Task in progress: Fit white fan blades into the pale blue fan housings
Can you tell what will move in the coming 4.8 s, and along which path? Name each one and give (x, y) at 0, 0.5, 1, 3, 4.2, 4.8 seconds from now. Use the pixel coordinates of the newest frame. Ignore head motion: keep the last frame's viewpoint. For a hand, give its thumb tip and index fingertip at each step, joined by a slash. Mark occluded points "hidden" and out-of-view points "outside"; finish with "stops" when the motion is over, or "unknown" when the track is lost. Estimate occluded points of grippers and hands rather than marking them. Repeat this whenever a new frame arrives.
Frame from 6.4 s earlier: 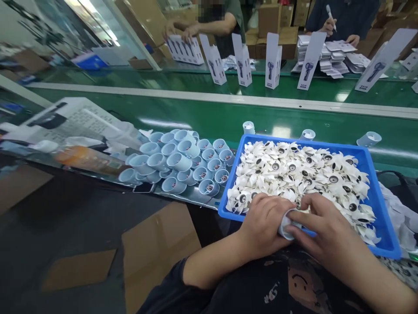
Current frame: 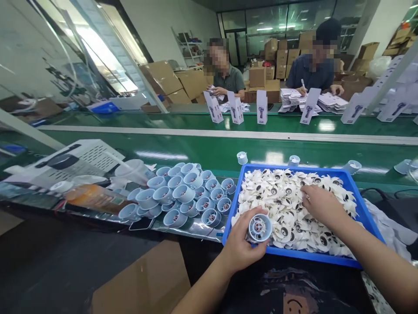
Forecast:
pale blue fan housing: (260, 228) (278, 230) (287, 262) (255, 163) stops
pale blue fan housing: hidden hidden hidden (343, 244) (279, 213) (270, 215)
white fan blade: (304, 194) (280, 229) hidden hidden hidden hidden
left hand: (263, 237)/(261, 208) (282, 233)/(287, 216) (289, 265)/(287, 249) (321, 257)/(329, 225) (286, 225)/(275, 202) (287, 229)/(273, 203)
right hand: (305, 198)/(300, 194) (285, 232)/(277, 232) (277, 262)/(266, 227) outside unknown

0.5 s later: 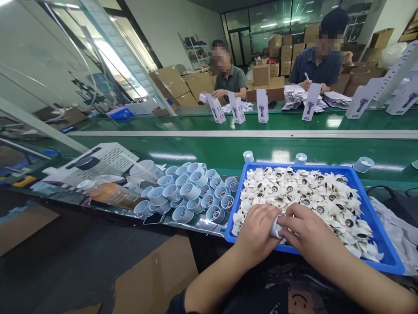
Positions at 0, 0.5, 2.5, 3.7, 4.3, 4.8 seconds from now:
pale blue fan housing: (277, 227) (283, 256) (256, 161) stops
pale blue fan housing: hidden hidden (337, 240) (275, 209) (266, 211) (279, 230)
white fan blade: hidden hidden hidden hidden (314, 220) (289, 232)
left hand: (282, 230)/(287, 213) (289, 261)/(286, 245) (320, 254)/(328, 222) (285, 222)/(274, 199) (286, 226)/(272, 200) (292, 238)/(293, 219)
right hand: (285, 229)/(277, 229) (275, 257)/(265, 224) outside unknown

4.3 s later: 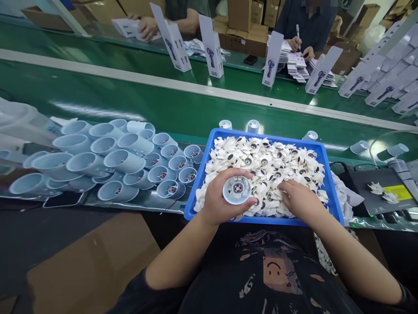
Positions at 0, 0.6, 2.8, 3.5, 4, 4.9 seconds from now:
pale blue fan housing: (237, 189) (253, 209) (238, 128) stops
pale blue fan housing: hidden hidden (310, 205) (321, 226) (316, 230) (234, 186)
translucent dispenser bottle with green cap: (413, 195) (413, 195) (405, 184) (404, 191) (395, 185) (390, 183)
white fan blade: (282, 192) (260, 207) hidden hidden hidden hidden
left hand: (258, 202)/(245, 175) (262, 212)/(265, 194) (270, 218)/(290, 193) (320, 236)/(315, 225) (319, 249)/(318, 212) (257, 200)/(252, 179)
right hand: (285, 192)/(279, 191) (267, 210)/(257, 207) outside unknown

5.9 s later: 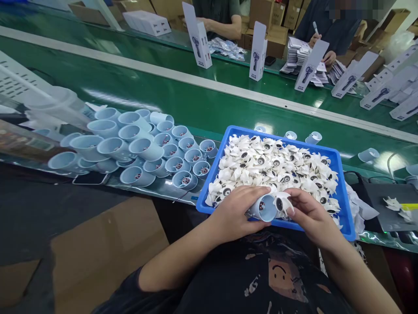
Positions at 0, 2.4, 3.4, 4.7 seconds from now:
pale blue fan housing: (264, 208) (269, 132) stops
pale blue fan housing: hidden (325, 242) (220, 202) (244, 205)
left hand: (268, 221)/(272, 193) (328, 260)/(326, 229) (236, 205)/(222, 181) (261, 213)/(259, 187)

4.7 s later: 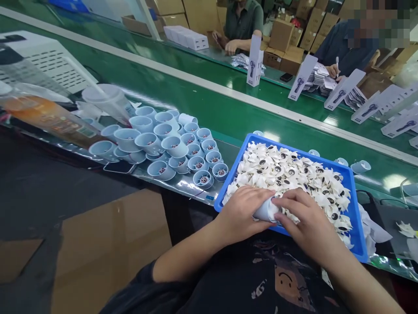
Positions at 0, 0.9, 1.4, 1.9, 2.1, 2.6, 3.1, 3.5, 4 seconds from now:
pale blue fan housing: (266, 210) (224, 123) (241, 129) stops
pale blue fan housing: (220, 171) (220, 171) (220, 168) (329, 234) (342, 257) (339, 263) (274, 199) (272, 199) (268, 193)
left hand: (278, 221)/(278, 195) (228, 127)/(224, 114) (215, 176)/(223, 164) (308, 244)/(337, 220) (348, 279)/(347, 246) (341, 291)/(344, 244) (285, 209)/(281, 188) (286, 212)/(281, 189) (282, 206)/(274, 182)
right hand: (279, 211)/(273, 205) (319, 265)/(314, 250) unknown

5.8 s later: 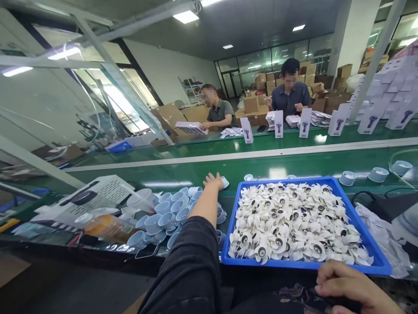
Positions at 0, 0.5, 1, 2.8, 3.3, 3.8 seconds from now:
pale blue fan housing: (223, 182) (236, 183) stops
pale blue fan housing: hidden (219, 206) hidden (263, 226) (265, 223) (266, 220)
left hand: (227, 180)/(225, 174) (217, 213)/(219, 204) unknown
right hand: (334, 311)/(316, 294) (320, 284)/(309, 278) outside (303, 219)/(298, 212) (300, 206)/(298, 205) (297, 208)/(298, 204)

